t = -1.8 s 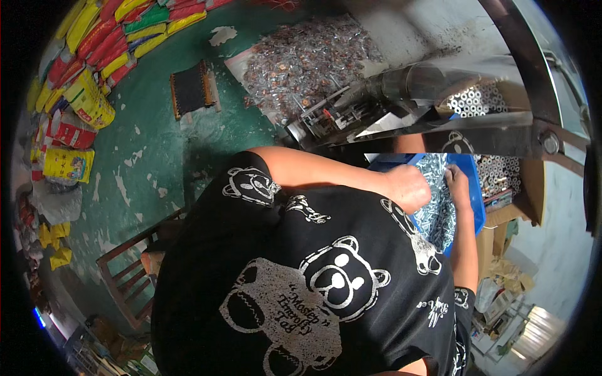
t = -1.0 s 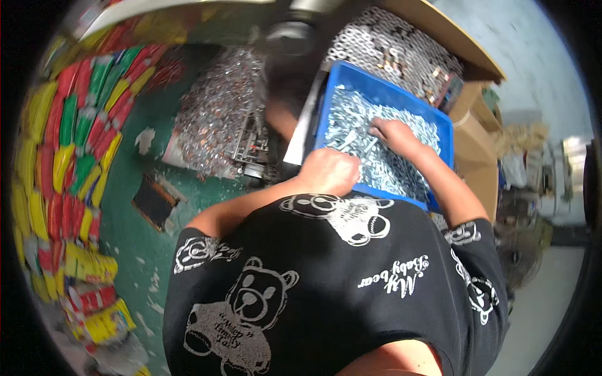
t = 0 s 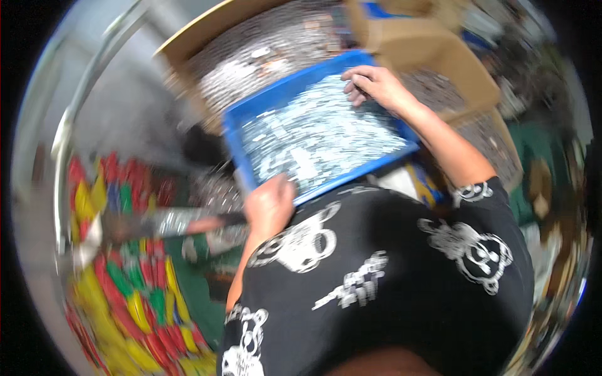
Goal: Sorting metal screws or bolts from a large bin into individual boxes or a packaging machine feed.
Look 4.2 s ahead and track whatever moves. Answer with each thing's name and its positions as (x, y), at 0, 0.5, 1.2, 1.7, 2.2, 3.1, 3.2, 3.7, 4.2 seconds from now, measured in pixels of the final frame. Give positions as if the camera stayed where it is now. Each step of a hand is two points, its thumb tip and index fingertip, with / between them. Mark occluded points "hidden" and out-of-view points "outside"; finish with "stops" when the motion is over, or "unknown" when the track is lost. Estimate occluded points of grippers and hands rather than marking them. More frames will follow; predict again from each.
left hand: (286, 184)/(283, 188) (272, 181)/(270, 177) (274, 185)/(272, 184) (279, 185)/(277, 183) (285, 186)/(282, 192) (290, 185)/(287, 192) (291, 182)/(287, 188) (284, 180)/(281, 177) (278, 179)/(274, 178)
right hand: (350, 76)/(341, 77) (495, 138)/(496, 135) (458, 77)/(455, 82) (445, 108)/(443, 105) (321, 13)/(317, 6) (221, 80)/(222, 88) (198, 110)/(200, 115) (350, 124)/(339, 117) (338, 108)/(337, 107)

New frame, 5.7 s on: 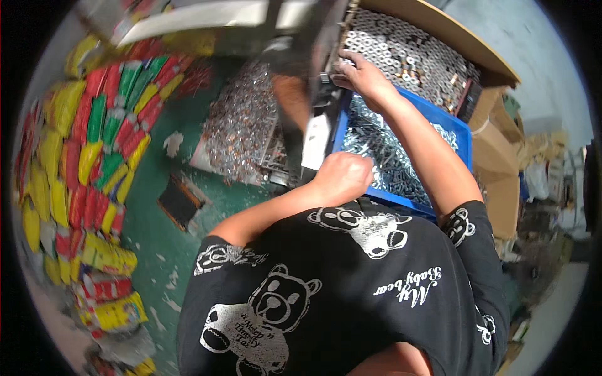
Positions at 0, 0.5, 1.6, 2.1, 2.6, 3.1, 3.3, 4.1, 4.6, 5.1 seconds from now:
small metal spool: hidden hidden hidden hidden (486, 154) (446, 54) (453, 54) hidden hidden hidden
left hand: (369, 172)/(362, 174) (349, 156)/(345, 150) (350, 158)/(344, 158) (339, 169)/(338, 167) (353, 169)/(348, 171) (360, 171)/(352, 174) (362, 169)/(355, 172) (357, 164)/(351, 166) (356, 159)/(351, 156) (360, 160)/(352, 161)
right hand: (340, 64)/(335, 58) (501, 218)/(497, 213) (497, 204)/(493, 201) (458, 199)/(456, 200) (491, 152)/(486, 151) (442, 57)/(441, 57) (450, 56)/(455, 51) (412, 143)/(411, 129) (422, 162)/(420, 159) (436, 140)/(434, 136)

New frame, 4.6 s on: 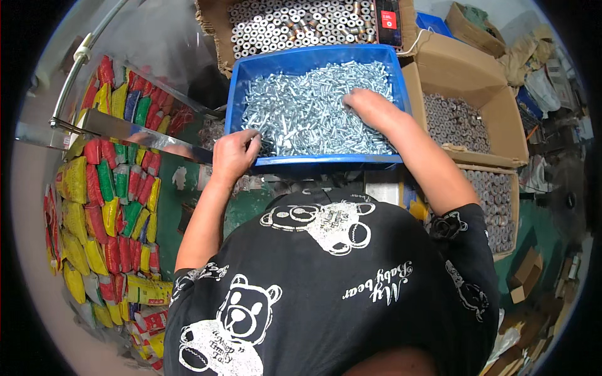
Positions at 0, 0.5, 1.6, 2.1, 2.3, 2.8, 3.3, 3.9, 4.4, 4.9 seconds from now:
small metal spool: hidden hidden hidden hidden hidden hidden hidden hidden (449, 50) outside
left hand: (258, 138)/(256, 136) (260, 137)/(257, 141) (269, 142)/(266, 148) (251, 135)/(249, 130) (251, 127)/(251, 123) (247, 142)/(251, 133) (257, 139)/(253, 143) (249, 152)/(250, 152) (258, 146)/(255, 149) (264, 149)/(259, 155)
right hand: (355, 110)/(353, 108) (354, 80)/(353, 76) (225, 60)/(231, 52) (442, 136)/(438, 130) (472, 219)/(474, 215) (479, 235)/(482, 233) (512, 199)/(511, 193) (449, 110)/(447, 110) (450, 40)/(447, 43) (348, 5)/(356, 7)

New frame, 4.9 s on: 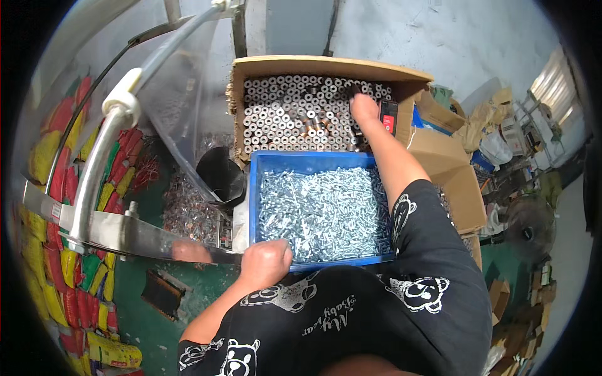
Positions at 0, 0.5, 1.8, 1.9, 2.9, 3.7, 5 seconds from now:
left hand: (285, 249)/(280, 255) (287, 249)/(281, 256) (287, 237)/(282, 237) (285, 237)/(280, 238) (290, 239)/(286, 239) (301, 247)/(295, 248) (291, 246)/(286, 248)
right hand: (350, 100)/(355, 101) (357, 101)/(363, 96) (358, 209)/(345, 196) (356, 210)/(343, 196) (358, 175)/(355, 169) (304, 156)/(307, 153) (312, 171)/(305, 162)

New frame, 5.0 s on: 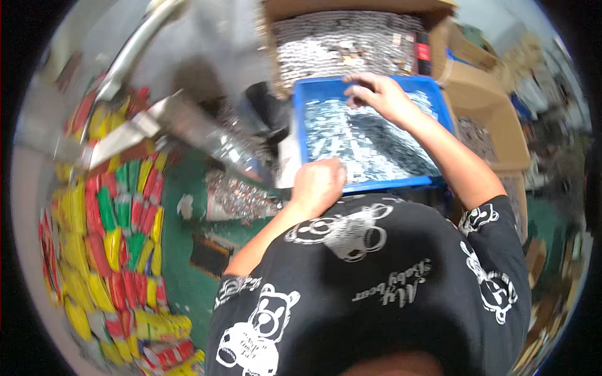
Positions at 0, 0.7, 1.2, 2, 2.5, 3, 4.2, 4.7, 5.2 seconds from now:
left hand: (340, 170)/(335, 173) (324, 161)/(320, 157) (321, 164)/(317, 163) (315, 170)/(313, 170) (326, 172)/(324, 172) (331, 178)/(328, 181) (351, 171)/(346, 172) (341, 166)/(335, 167) (327, 165)/(322, 165)
right hand: (353, 89)/(345, 83) (499, 209)/(500, 206) (509, 210)/(515, 207) (481, 127)/(482, 127) (478, 152)/(477, 152) (465, 118)/(462, 119) (323, 33)/(316, 24) (338, 92)/(331, 80) (392, 136)/(385, 129)

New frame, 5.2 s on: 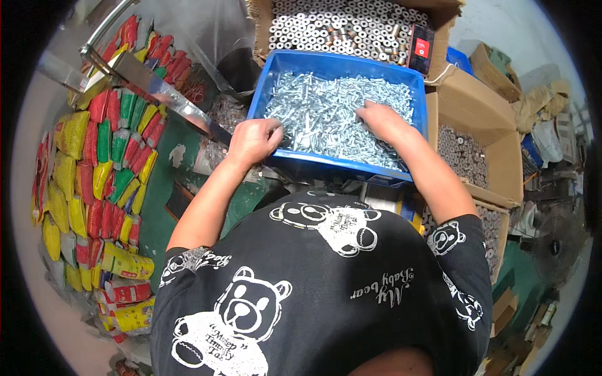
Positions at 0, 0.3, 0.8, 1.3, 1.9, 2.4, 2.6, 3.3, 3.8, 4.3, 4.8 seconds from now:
handful of silver screws: hidden (364, 104) (371, 94) (361, 81) hidden hidden hidden hidden hidden hidden hidden
left hand: (279, 130)/(277, 131) (280, 129)/(277, 129) (284, 130)/(279, 135) (299, 137)/(294, 139) (289, 138)/(285, 142) (275, 125)/(275, 119) (273, 125)/(273, 120) (273, 131)/(273, 130) (263, 137)/(264, 137) (271, 138)/(273, 135) (283, 135)/(276, 141)
right hand: (366, 124)/(361, 115) (363, 109)/(363, 108) (366, 79)/(361, 87) (355, 80)/(358, 76) (298, 53)/(292, 48) (493, 244)/(489, 247) (473, 257)/(472, 258) (496, 244)/(495, 241) (457, 176)/(458, 178) (455, 183)/(458, 183) (375, 32)/(374, 24)

